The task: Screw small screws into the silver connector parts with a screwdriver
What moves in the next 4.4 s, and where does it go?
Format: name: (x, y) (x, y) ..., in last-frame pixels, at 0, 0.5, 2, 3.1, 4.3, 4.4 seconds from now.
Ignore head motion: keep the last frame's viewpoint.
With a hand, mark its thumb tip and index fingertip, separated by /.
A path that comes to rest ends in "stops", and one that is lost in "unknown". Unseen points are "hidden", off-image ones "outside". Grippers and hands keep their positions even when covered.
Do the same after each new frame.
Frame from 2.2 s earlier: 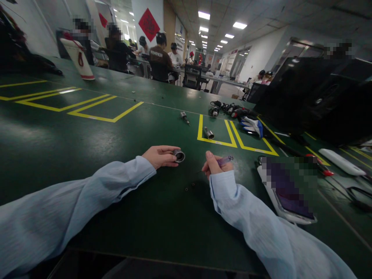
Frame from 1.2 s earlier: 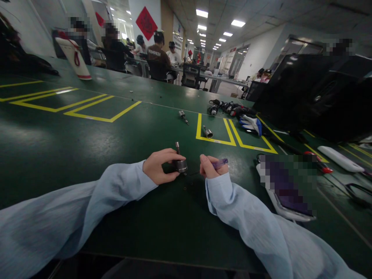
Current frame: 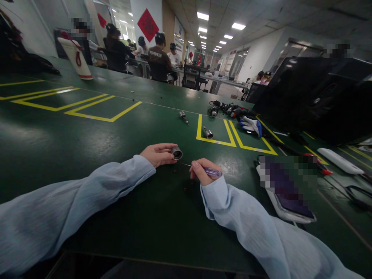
purple-handled screwdriver: (202, 170) (198, 172) (193, 175) (190, 180) (211, 166) (211, 167)
right hand: (193, 161)/(190, 173) (190, 162)/(184, 176) (184, 169)/(180, 174) (181, 173)/(178, 177) (202, 148)/(212, 169) (201, 148)/(212, 168)

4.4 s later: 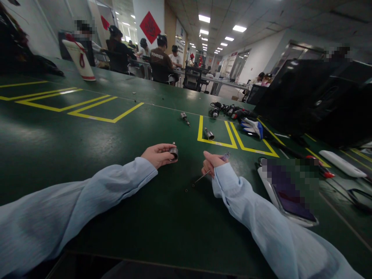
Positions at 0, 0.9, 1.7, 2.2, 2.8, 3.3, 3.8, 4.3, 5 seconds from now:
purple-handled screwdriver: (212, 168) (210, 165) (208, 163) (206, 168) (200, 180) (198, 181) stops
silver connector: (174, 153) (173, 154) (177, 154) (180, 157) (180, 159) stops
left hand: (175, 157)/(176, 147) (171, 155)/(176, 147) (178, 160)/(181, 147) (182, 163)/(182, 149) (184, 162)/(183, 153) (183, 161)/(183, 153) stops
right hand: (202, 150)/(213, 170) (208, 150)/(209, 169) (211, 154)/(204, 164) (205, 160)/(198, 171) (193, 173)/(189, 179) (190, 175)/(186, 180) stops

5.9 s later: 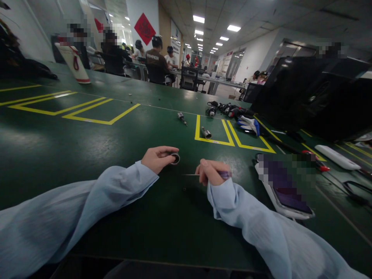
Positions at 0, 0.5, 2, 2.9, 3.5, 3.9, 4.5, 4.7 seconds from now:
purple-handled screwdriver: (209, 174) (208, 171) (195, 168) (192, 172) (194, 171) (196, 169) (194, 173) (191, 177)
right hand: (200, 160)/(199, 184) (191, 159)/(202, 182) (187, 164)/(186, 171) (184, 168)/(183, 173) (184, 168)/(185, 173) (186, 165)/(184, 173) (184, 170)/(184, 177) (181, 173)/(182, 178)

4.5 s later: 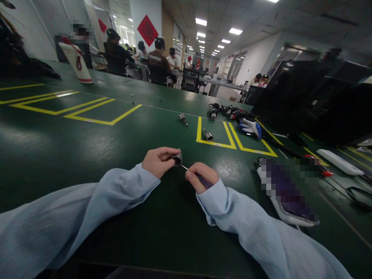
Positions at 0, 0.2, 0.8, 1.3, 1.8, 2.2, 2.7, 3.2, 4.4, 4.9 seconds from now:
purple-handled screwdriver: (197, 177) (193, 180) (192, 181) (191, 182) (191, 181) (192, 180) (193, 181) (194, 183) (232, 136) (230, 132)
silver connector: (177, 159) (177, 158) (177, 158) (177, 160) (178, 159) (178, 160) (178, 160) (178, 160) (226, 133) (216, 138)
left hand: (179, 162)/(180, 153) (179, 161)/(180, 152) (180, 160)/(180, 151) (178, 160)/(182, 153) (179, 159)/(182, 153) (180, 160)/(183, 153) (180, 160)/(183, 152) (179, 159)/(183, 153) (185, 162)/(186, 150) (187, 168)/(190, 160)
right hand: (187, 173)/(187, 181) (183, 177)/(184, 182) (182, 179)/(181, 183) (182, 180)/(182, 185) (182, 180)/(181, 185) (184, 177)/(182, 182) (184, 178)/(182, 183) (185, 180)/(184, 184) (228, 133)/(232, 132) (220, 132)/(223, 132)

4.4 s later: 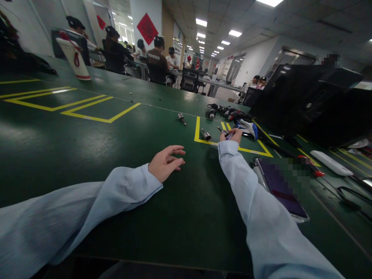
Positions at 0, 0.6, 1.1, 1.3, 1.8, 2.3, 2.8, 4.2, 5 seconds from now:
purple-handled screwdriver: (229, 136) (227, 132) (197, 158) (180, 172) (179, 180) (185, 182) (192, 178) (193, 173) (194, 168)
silver connector: (223, 133) (213, 138) (216, 137) stops
silver connector: (181, 117) (181, 117) (181, 117) (181, 117) (180, 125) (180, 132) (179, 155) (170, 161) (170, 162)
left hand: (183, 160)/(184, 149) (185, 165)/(188, 158) (183, 214)/(194, 187) (180, 179)/(190, 178) unknown
right hand: (225, 133)/(229, 132) (217, 132)/(220, 132) unknown

